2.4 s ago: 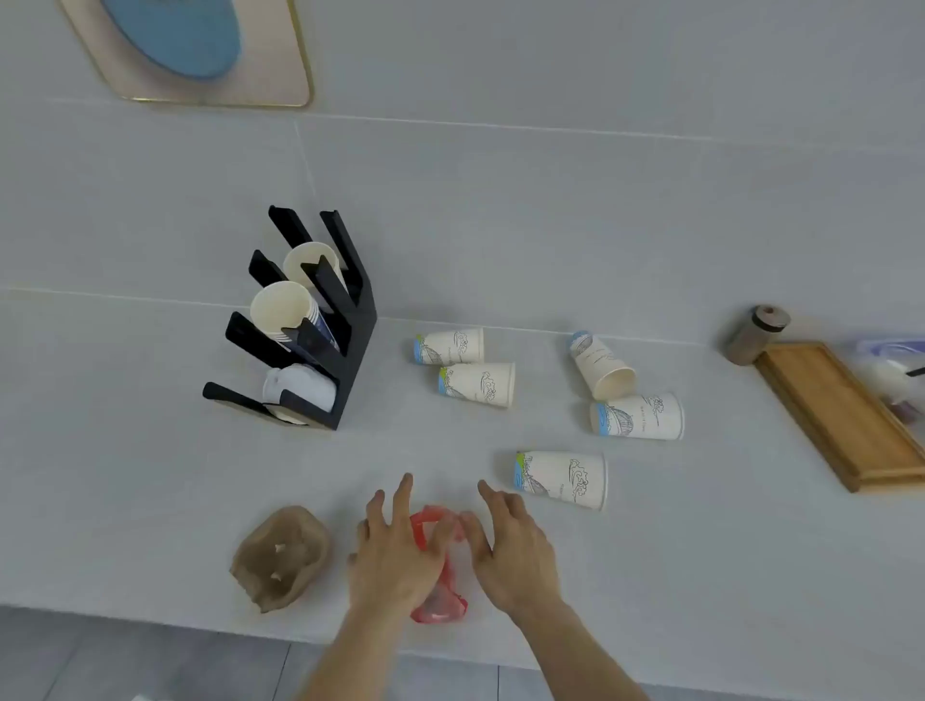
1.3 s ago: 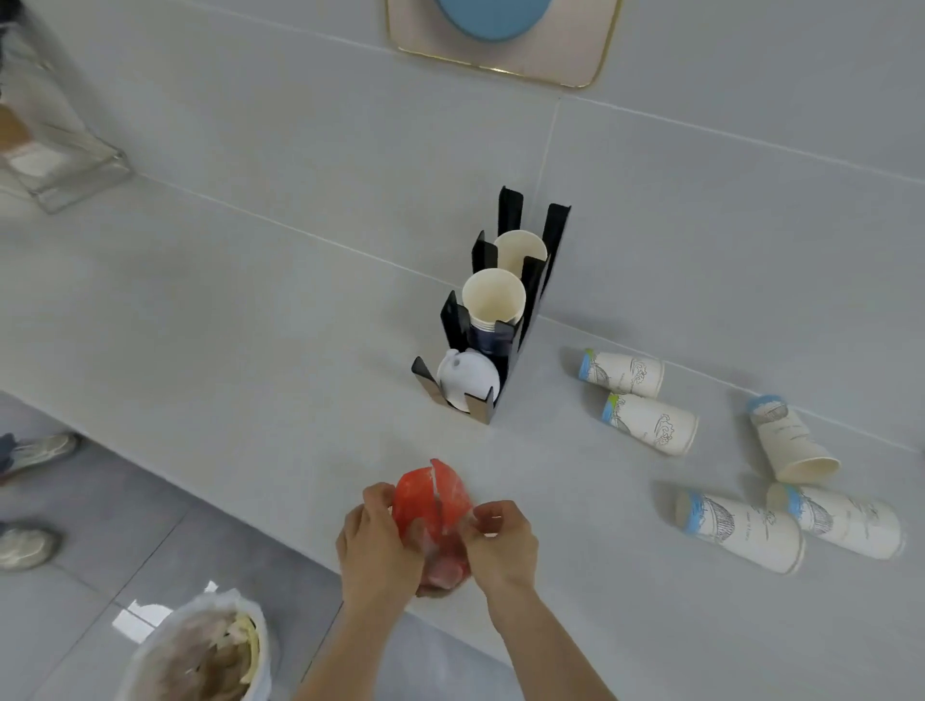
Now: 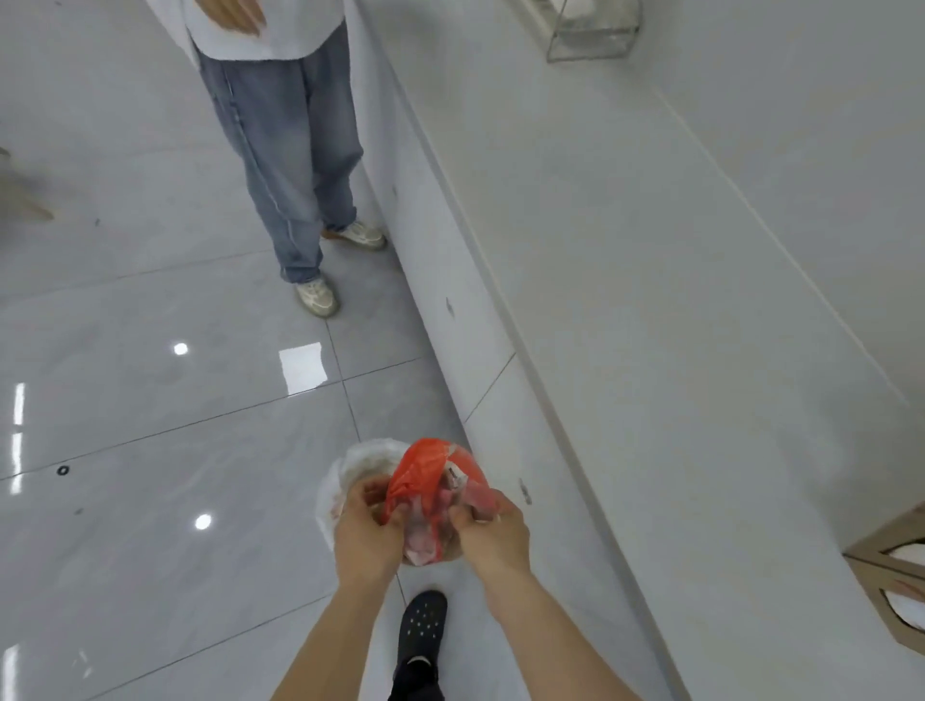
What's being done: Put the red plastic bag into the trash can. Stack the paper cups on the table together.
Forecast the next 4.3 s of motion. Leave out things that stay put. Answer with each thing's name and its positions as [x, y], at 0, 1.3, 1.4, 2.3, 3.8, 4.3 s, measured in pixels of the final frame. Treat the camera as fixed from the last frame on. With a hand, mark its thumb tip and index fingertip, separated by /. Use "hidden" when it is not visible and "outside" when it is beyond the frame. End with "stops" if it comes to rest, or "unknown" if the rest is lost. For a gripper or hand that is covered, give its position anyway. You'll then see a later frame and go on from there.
left hand: [399, 506]/[389, 487] [921, 495]/[897, 365] outside outside outside outside
right hand: [459, 506]/[460, 504] outside outside outside outside outside

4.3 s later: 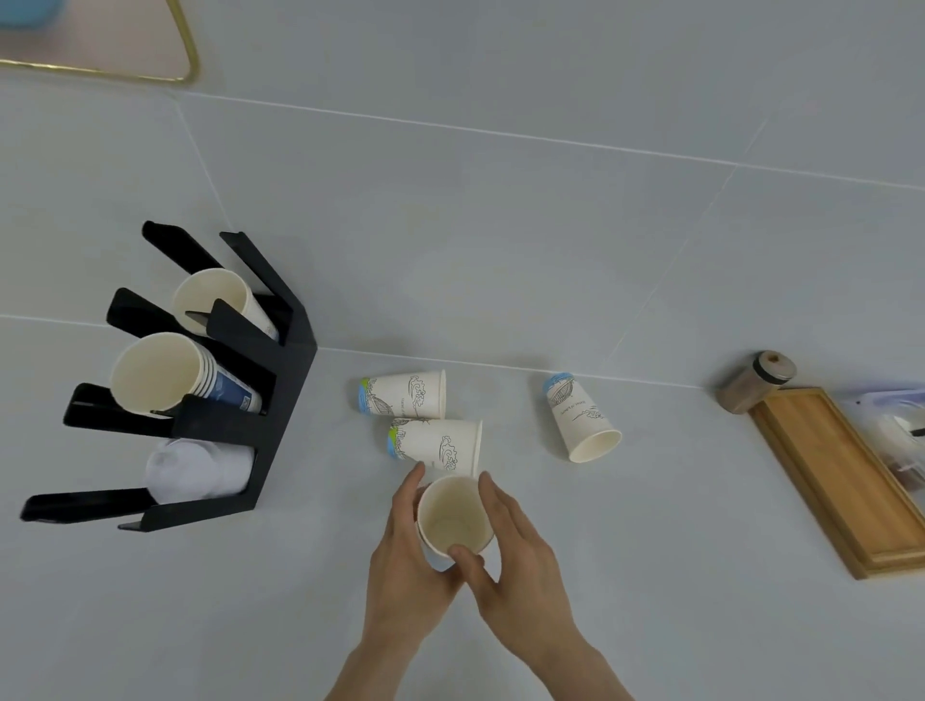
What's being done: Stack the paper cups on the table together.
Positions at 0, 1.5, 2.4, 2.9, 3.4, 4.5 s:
white printed paper cup: [454, 523] [423, 496] [406, 468] [408, 471] [425, 474] [428, 478]
white printed paper cup: [455, 516] [430, 498] [417, 480] [415, 481] [427, 481] [429, 486]
white printed paper cup: [435, 442] [429, 493] [415, 475] [414, 477] [426, 477] [429, 482]
white printed paper cup: [403, 393] [403, 393] [405, 401] [442, 415] [426, 471] [429, 478]
white printed paper cup: [581, 418] [581, 418] [581, 418] [581, 418] [581, 418] [468, 425]
left hand: [488, 566]/[428, 470] [463, 540]/[394, 447] [439, 512]/[389, 437] [444, 508]/[394, 431] [460, 515]/[407, 428] [459, 507]/[408, 425]
right hand: [453, 543]/[486, 471] [429, 509]/[461, 441] [437, 418]/[437, 420] [480, 425]/[473, 421] [427, 490]/[446, 435] [522, 416]/[509, 411]

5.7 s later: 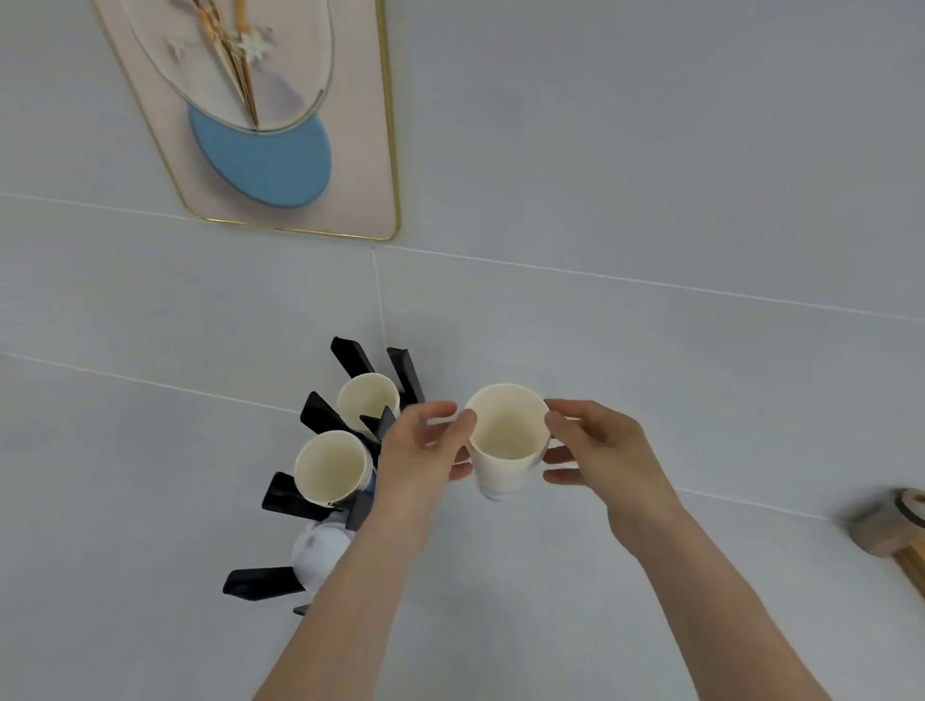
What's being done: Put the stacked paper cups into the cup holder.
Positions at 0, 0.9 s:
white printed paper cup: [504, 455] [355, 378]
white printed paper cup: [506, 451] [355, 375]
white printed paper cup: [506, 447] [356, 373]
white printed paper cup: [506, 442] [356, 370]
white printed paper cup: [507, 437] [360, 368]
left hand: [469, 414]/[458, 410] [332, 347]/[328, 343]
right hand: [551, 418]/[540, 409] [393, 365]/[394, 362]

